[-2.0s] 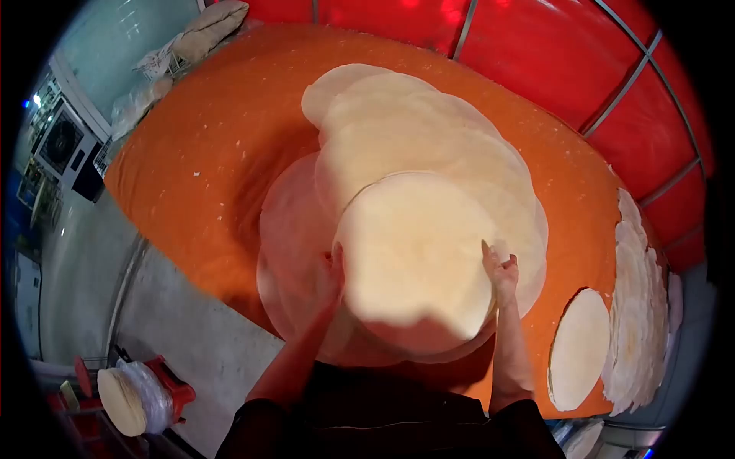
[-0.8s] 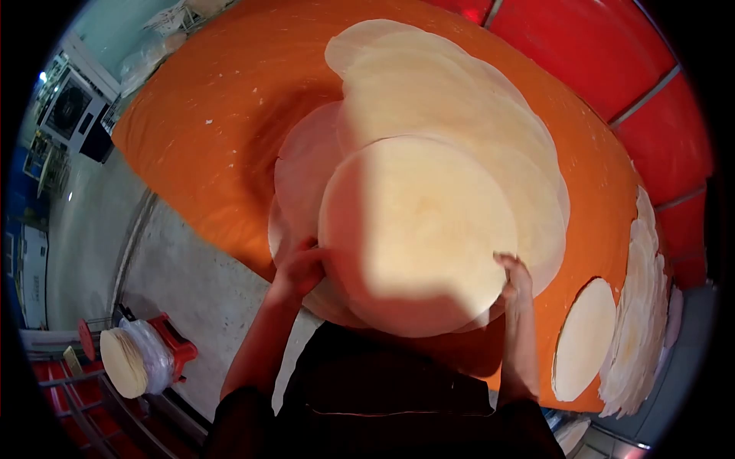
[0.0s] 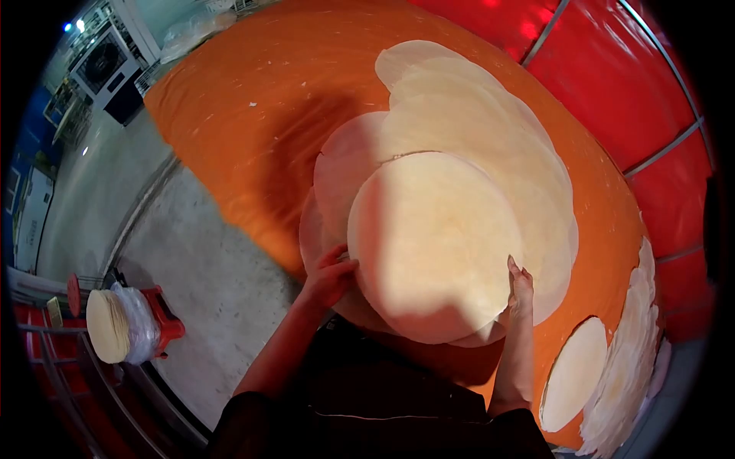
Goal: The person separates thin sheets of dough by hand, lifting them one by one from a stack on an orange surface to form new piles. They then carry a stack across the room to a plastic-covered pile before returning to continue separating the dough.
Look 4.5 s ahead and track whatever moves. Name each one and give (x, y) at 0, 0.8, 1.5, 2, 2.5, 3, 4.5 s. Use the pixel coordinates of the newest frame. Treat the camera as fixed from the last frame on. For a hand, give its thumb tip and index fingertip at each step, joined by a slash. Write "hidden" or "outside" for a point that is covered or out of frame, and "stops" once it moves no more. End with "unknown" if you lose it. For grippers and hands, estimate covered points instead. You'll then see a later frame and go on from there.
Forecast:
stack of round dough sheets: (434, 246) (428, 256) (427, 249) (426, 244) (413, 246) (405, 246) (374, 242)
left hand: (354, 261)/(357, 243) (340, 238)/(345, 238) (338, 260)/(332, 233) (337, 237)/(332, 232) (338, 254)/(332, 239) (318, 233)/(317, 225) (267, 243)/(284, 233)
right hand: (511, 260)/(515, 265) (509, 277)/(504, 269) (496, 284)/(500, 273) (493, 269)/(496, 262) (498, 250)/(495, 249) (485, 257)/(483, 259) (451, 267)/(451, 254)

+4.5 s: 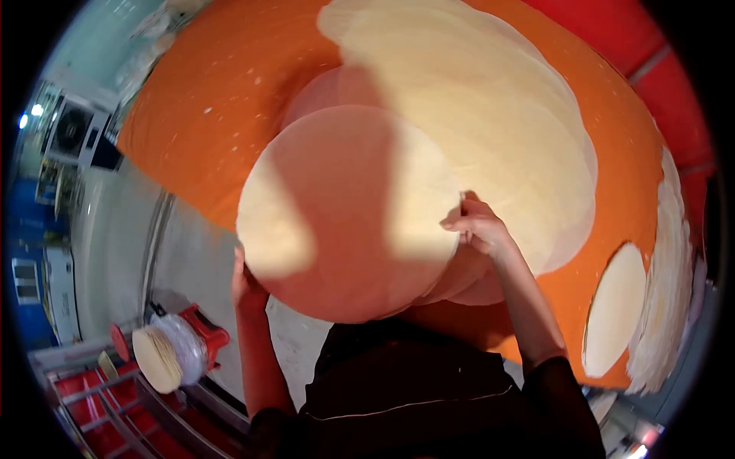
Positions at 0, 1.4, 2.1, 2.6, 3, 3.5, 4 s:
stack of round dough sheets: (349, 213) (316, 242) (327, 236) (329, 243) (326, 240) (355, 234) (568, 265)
left hand: (243, 247)/(259, 231) (243, 308)/(264, 285) (240, 276)/(260, 263) (291, 306)/(283, 298) (288, 299)/(278, 294) (274, 296)/(263, 278) (497, 251)/(497, 227)
right hand: (446, 220)/(446, 204) (409, 141)/(402, 142) (428, 154)/(427, 152) (416, 150)/(415, 146) (382, 164)/(400, 142) (429, 191)/(427, 177) (610, 277)/(607, 267)

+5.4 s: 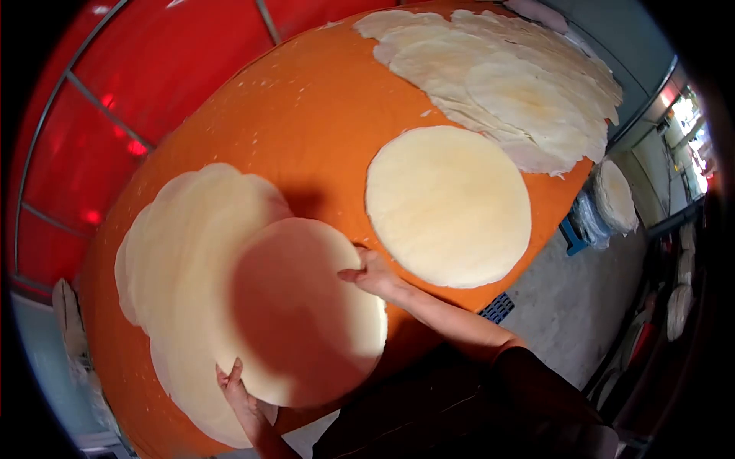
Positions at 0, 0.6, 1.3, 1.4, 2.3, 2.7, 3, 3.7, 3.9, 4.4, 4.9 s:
stack of round dough sheets: (301, 312) (486, 183) (480, 187) (479, 187) (476, 187) (453, 194) (447, 201) (417, 210) (414, 217) stops
left hand: (240, 361)/(226, 347) (435, 238)/(424, 224) (378, 201)/(366, 200) (384, 194)/(373, 193) (382, 194)/(376, 190) (330, 209)/(337, 208) (337, 218)/(335, 216) (348, 241)/(330, 227) (348, 243)/(335, 230) (348, 260)/(348, 249) (355, 279)/(346, 257)
right hand: (339, 274)/(343, 251) (503, 155)/(497, 145) (507, 159)/(515, 162) (505, 158)/(516, 159) (507, 172)/(502, 162) (490, 159)/(484, 163) (492, 176)/(488, 174) (484, 173)/(482, 163) (485, 176)/(480, 166) (483, 158)/(473, 160) (483, 150)/(473, 161)

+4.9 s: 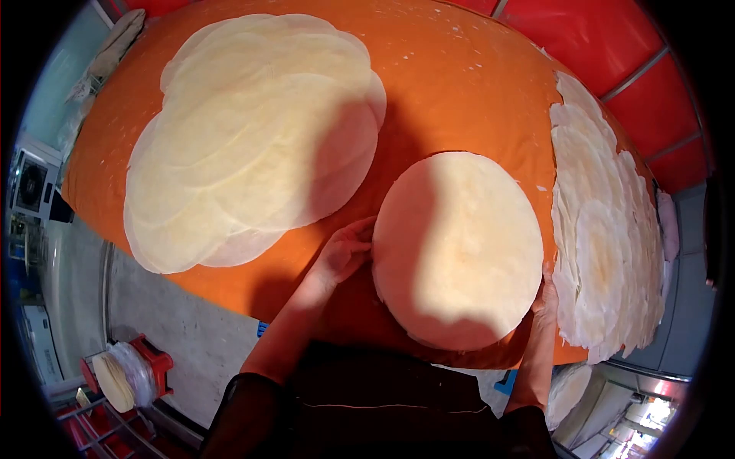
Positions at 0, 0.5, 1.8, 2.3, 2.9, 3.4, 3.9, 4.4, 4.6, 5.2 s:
stack of round dough sheets: (457, 250) (455, 251) (461, 250) (456, 251) (468, 253) (460, 251) (401, 210) stops
bunch of thin dough sheets: hidden hidden hidden hidden hidden hidden (196, 117) (169, 108) (189, 106) (184, 122)
left hand: (371, 241)/(383, 217) (374, 262)/(377, 217) (377, 228)/(389, 238) (400, 241)/(401, 235) (393, 255)/(383, 221) (364, 242)/(343, 211) (177, 174)/(176, 172) (157, 164)/(160, 157) (160, 170)/(161, 164) (161, 160)/(174, 161)
right hand: (549, 263)/(533, 261) (542, 266)/(531, 261) (451, 305)/(455, 273) (412, 323)/(427, 297) (443, 328)/(470, 296) (516, 277)/(532, 258) (223, 173)/(216, 161) (174, 164)/(167, 145) (196, 143)/(192, 137) (190, 167)/(185, 151)

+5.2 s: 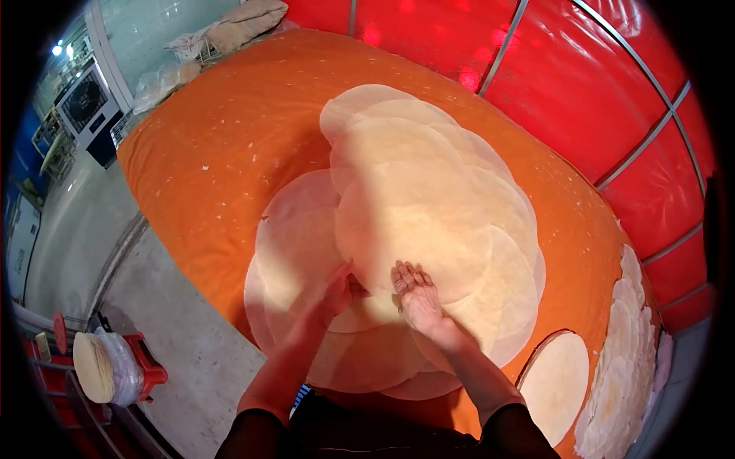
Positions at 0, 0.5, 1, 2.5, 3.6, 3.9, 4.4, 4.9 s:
bunch of thin dough sheets: (411, 239) (413, 184) (487, 268) (446, 126) (365, 183) (358, 200) (310, 254) (334, 236)
left hand: (351, 257)/(365, 266) (368, 266)/(372, 267) (409, 322)/(399, 301) (358, 211)/(356, 210) (248, 242)/(245, 240) (247, 228)/(257, 233) (244, 269)/(274, 266) (250, 309)/(268, 315)
right hand: (399, 293)/(396, 270) (454, 241)/(449, 218) (477, 315)/(473, 298) (472, 146)/(466, 139) (382, 232)/(374, 227) (370, 235)/(359, 218) (324, 320)/(313, 297) (387, 304)/(361, 272)

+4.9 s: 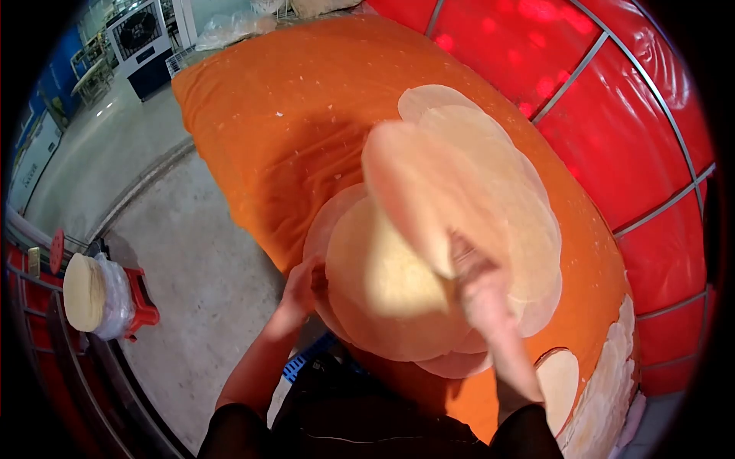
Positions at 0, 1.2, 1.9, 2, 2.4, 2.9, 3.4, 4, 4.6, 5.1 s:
bunch of thin dough sheets: (434, 201) (423, 213) (533, 245) (574, 226) (556, 220) (530, 232) (504, 255) (501, 254) (410, 257) (476, 217)
left hand: (317, 255)/(332, 266) (316, 294)/(328, 291) (483, 275)/(482, 270) (492, 269)/(490, 265) (493, 266)/(496, 255) (498, 260)/(503, 238) (413, 270)/(409, 265) (377, 283)/(371, 261) (304, 276)/(350, 275) (362, 282)/(377, 294)
right hand: (471, 267)/(462, 233) (471, 236)/(469, 236) (567, 261)/(566, 254) (610, 231)/(610, 237) (544, 247)/(548, 233) (518, 261)/(522, 251) (506, 293)/(501, 289) (520, 284)/(519, 272) (387, 316)/(386, 298) (526, 239)/(529, 254)

